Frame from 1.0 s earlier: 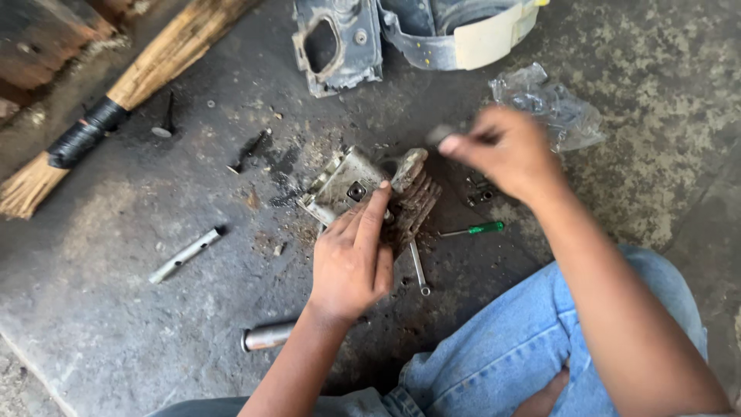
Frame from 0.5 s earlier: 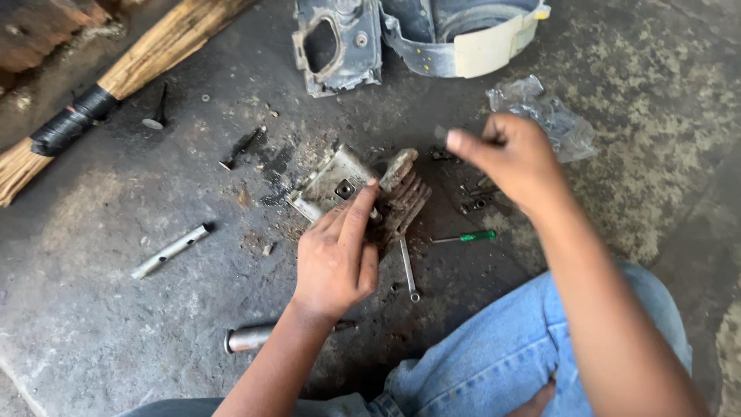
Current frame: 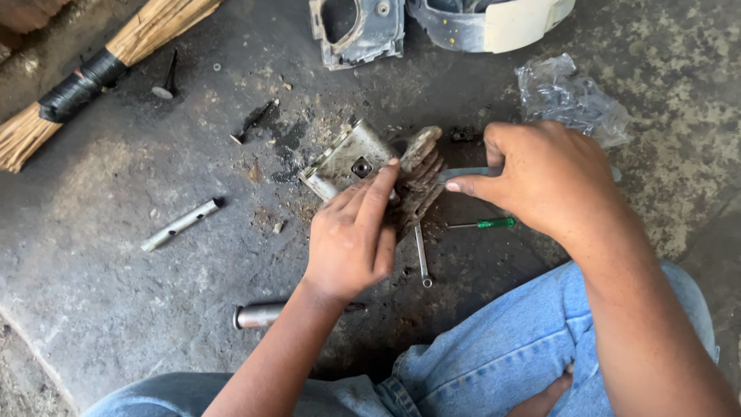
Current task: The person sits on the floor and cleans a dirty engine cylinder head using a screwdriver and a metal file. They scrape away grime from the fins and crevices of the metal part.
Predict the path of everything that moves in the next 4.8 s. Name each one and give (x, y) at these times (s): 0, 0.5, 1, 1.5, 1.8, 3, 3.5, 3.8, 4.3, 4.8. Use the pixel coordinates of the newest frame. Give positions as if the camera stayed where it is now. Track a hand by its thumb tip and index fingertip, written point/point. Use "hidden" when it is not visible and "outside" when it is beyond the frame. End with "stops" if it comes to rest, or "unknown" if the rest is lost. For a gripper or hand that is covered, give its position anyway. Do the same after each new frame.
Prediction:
dirty finned engine cylinder head: (374, 176) (391, 192) (381, 184) (364, 171) (362, 165) stops
flat serrated metal blade (file): (492, 174) (532, 185) (522, 191) (501, 184) (504, 167) (472, 143) (464, 144) (487, 132) (510, 119) (606, 50)
left hand: (378, 226)/(386, 158) (402, 241)/(423, 192) (374, 232)/(398, 168) (356, 212)/(378, 147) (353, 206)/(369, 142) (346, 203)/(363, 147) (348, 202)/(362, 148) (351, 202)/(365, 151) stops
right hand: (450, 190)/(501, 176) (465, 218)/(493, 191) (447, 213)/(479, 192) (432, 183)/(469, 172) (435, 186)/(469, 166) (448, 149)/(470, 152) (439, 162)/(466, 156) (483, 150)/(475, 111) (503, 127)/(494, 69) (568, 83)/(561, 77)

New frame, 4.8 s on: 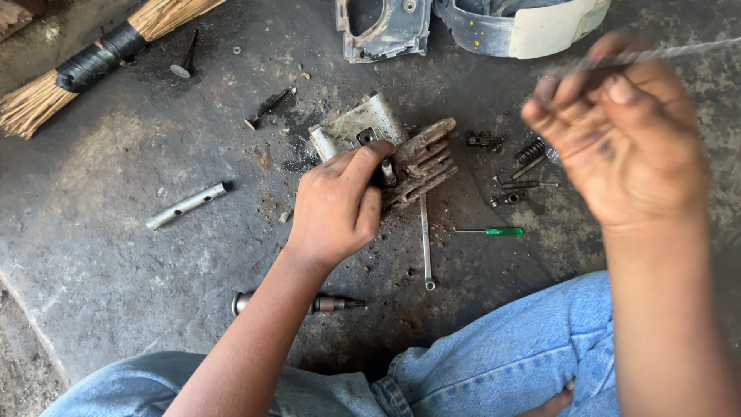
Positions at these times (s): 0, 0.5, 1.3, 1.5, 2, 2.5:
dirty finned engine cylinder head: (383, 153) (381, 153) (379, 152) (380, 153) (366, 143) (366, 143)
flat serrated metal blade (file): (648, 56) (503, 87) (497, 124) (485, 118) (463, 107) (437, 69)
left hand: (366, 188)/(385, 148) (367, 192)/(384, 150) (363, 186)/(381, 145) (366, 189)/(384, 147) (428, 166)/(413, 80) (452, 105)/(456, 68)
right hand: (606, 87)/(598, 81) (471, 137)/(474, 132) (454, 148)/(456, 147) (447, 149)/(453, 143) (441, 130)/(449, 131) (428, 108)/(431, 106)

